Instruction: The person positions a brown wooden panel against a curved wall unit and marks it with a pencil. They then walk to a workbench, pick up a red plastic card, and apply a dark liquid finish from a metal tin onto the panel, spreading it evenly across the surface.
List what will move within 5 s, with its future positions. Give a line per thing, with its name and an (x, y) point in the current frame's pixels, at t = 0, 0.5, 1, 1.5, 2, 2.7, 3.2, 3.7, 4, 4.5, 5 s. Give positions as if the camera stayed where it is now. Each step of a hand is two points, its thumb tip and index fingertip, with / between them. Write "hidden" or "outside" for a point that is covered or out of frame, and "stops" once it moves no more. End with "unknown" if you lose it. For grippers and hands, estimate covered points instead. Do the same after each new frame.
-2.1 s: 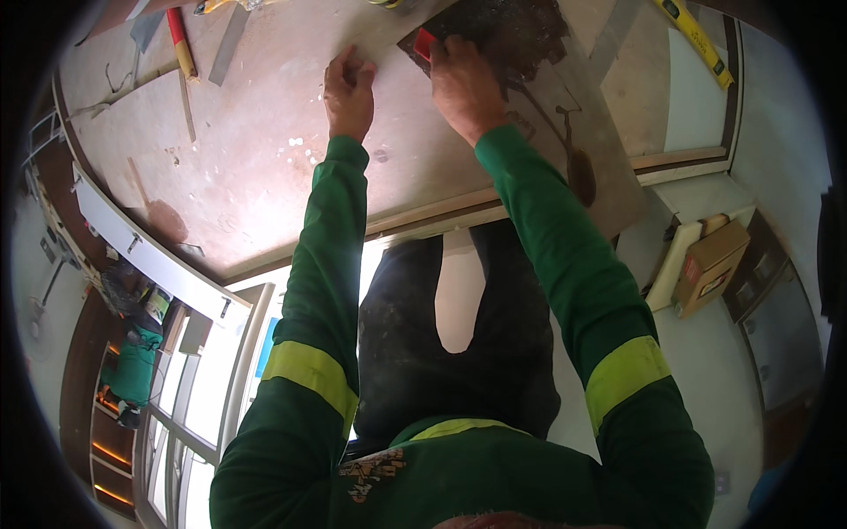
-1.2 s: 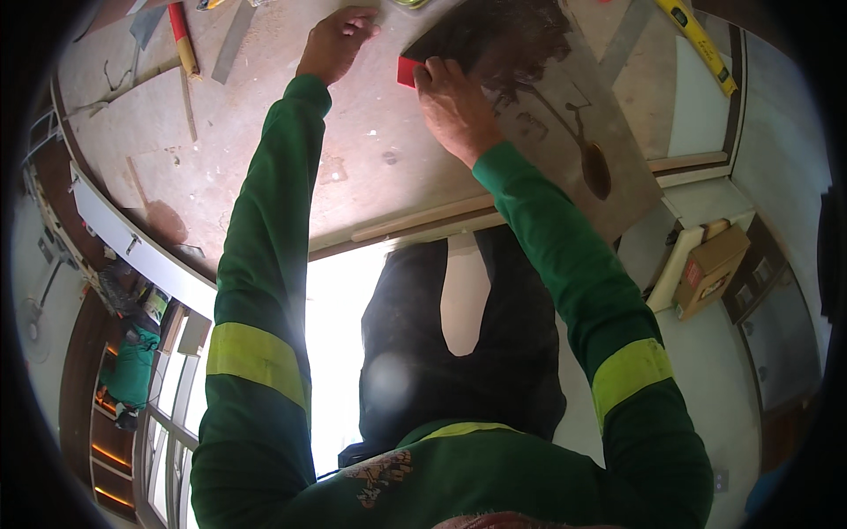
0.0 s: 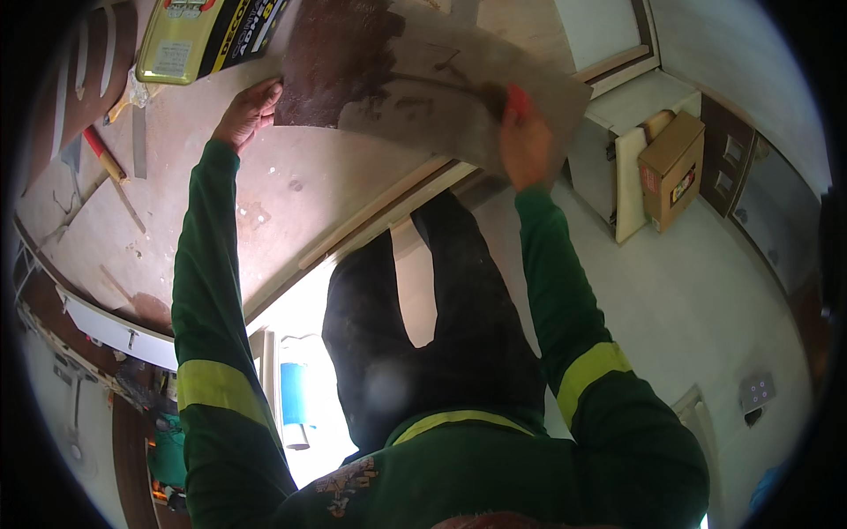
thin brown wooden panel: (430, 82) (421, 83) (419, 80) (423, 85) (429, 95) (426, 74) (419, 72) (428, 66) (419, 65) (425, 61) (430, 61)
red plastic card: (519, 102) (430, 73) (390, 119) (415, 77) (500, 69) (511, 51) (442, 34) (372, 33) (407, 16) (391, 13) (388, 38)
left hand: (276, 88)/(285, 81) (286, 84)/(297, 78) (289, 84)/(299, 79) (287, 87)/(295, 81) (303, 159)/(309, 149) (303, 144)/(308, 123) (306, 139)/(300, 107) (306, 143)/(307, 111) (284, 106)/(294, 93) (283, 77)/(291, 66) (292, 77)/(298, 71)
right hand: (511, 113)/(514, 103) (425, 85)/(428, 74) (406, 140)/(401, 120) (420, 108)/(417, 86) (498, 84)/(502, 81) (506, 60)/(509, 58) (435, 45)/(435, 42) (367, 54)/(370, 47) (417, 31)/(420, 30) (416, 20)/(403, 4) (414, 48)/(393, 30)

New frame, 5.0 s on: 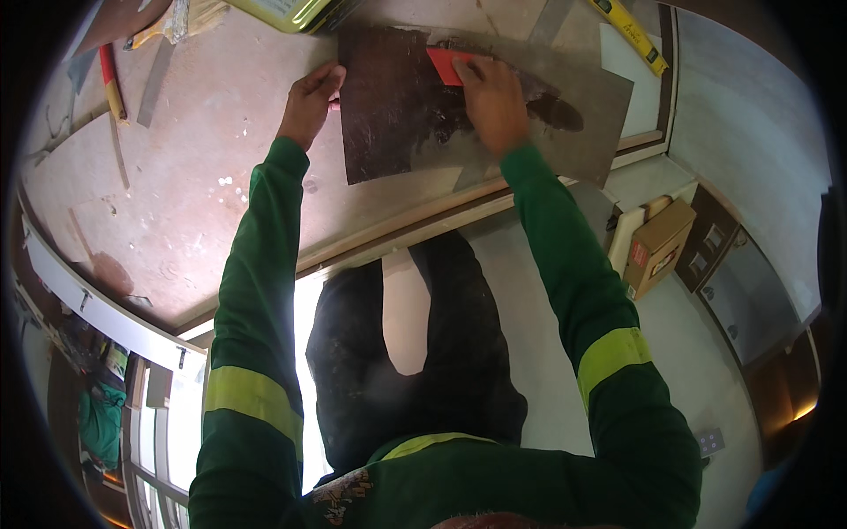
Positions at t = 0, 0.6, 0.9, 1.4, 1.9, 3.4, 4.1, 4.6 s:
red plastic card: (450, 66) (458, 85) (457, 44) (464, 45) (462, 44) (412, 49) (421, 43) (400, 42)
right hand: (471, 84)/(458, 60) (493, 97)/(478, 78) (488, 49)/(478, 38) (492, 66)/(474, 41) (486, 68)/(471, 42) (434, 67)/(421, 46) (443, 61)/(431, 42) (418, 59)/(411, 40)

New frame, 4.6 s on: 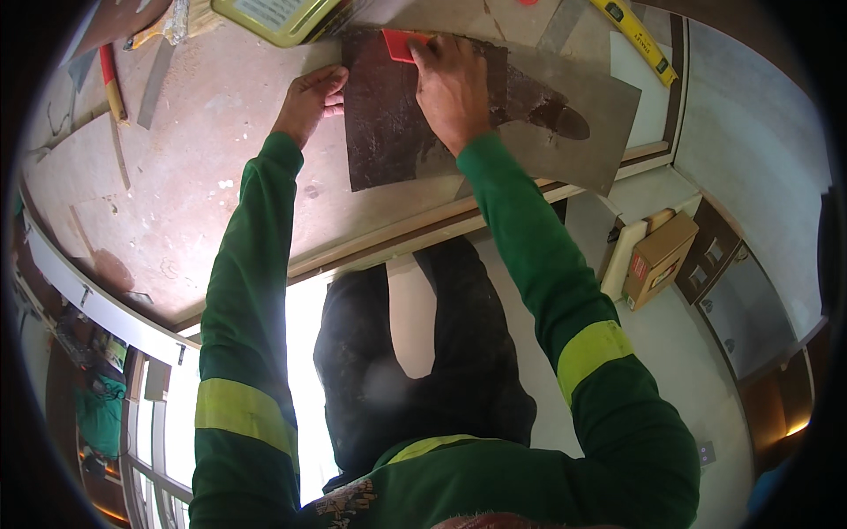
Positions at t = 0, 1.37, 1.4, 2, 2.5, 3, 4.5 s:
red plastic card: (406, 46) (466, 35) (466, 36) (440, 65) (440, 159) (459, 158) (508, 156)
left hand: (344, 71)/(349, 70) (340, 70)/(346, 66) (339, 70)/(345, 66) (333, 69)/(336, 62) (330, 68)/(337, 59) (318, 66)/(327, 58) (339, 66)/(342, 56)
right hand: (424, 65)/(417, 45) (489, 41)/(484, 32) (486, 41)/(482, 32) (474, 73)/(459, 56) (464, 176)/(450, 157) (474, 185)/(466, 158) (503, 160)/(504, 161)

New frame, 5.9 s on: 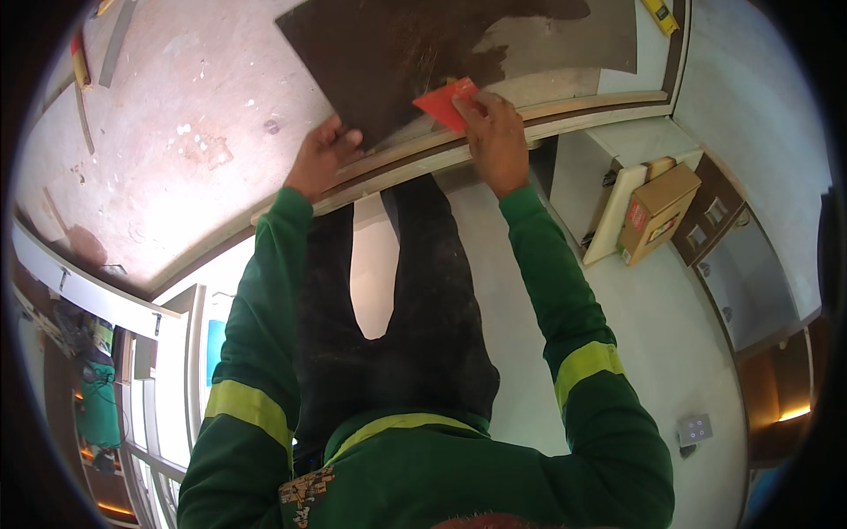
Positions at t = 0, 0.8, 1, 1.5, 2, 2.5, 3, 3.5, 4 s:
thin brown wooden panel: (470, 29) (494, 11) (497, 14) (497, 15) (495, 14) (501, 11) (503, 4) stops
red plastic card: (447, 104) (464, 70) (452, 57) (459, 52) (527, 47) (509, 48) (472, 51) (481, 46) (561, 36)
left hand: (357, 130)/(361, 125) (362, 70)/(368, 73) (365, 68)/(367, 77) (365, 68)/(368, 70) (363, 68)/(366, 75) (367, 69)/(370, 71) (374, 70)/(377, 68) (373, 67)/(376, 70) (366, 72)/(368, 73)
right hand: (470, 123)/(457, 99) (484, 97)/(469, 64) (468, 82)/(453, 55) (477, 78)/(461, 50) (526, 57)/(527, 58) (509, 54)/(508, 58) (474, 56)/(470, 61) (484, 49)/(479, 49) (563, 40)/(560, 46)

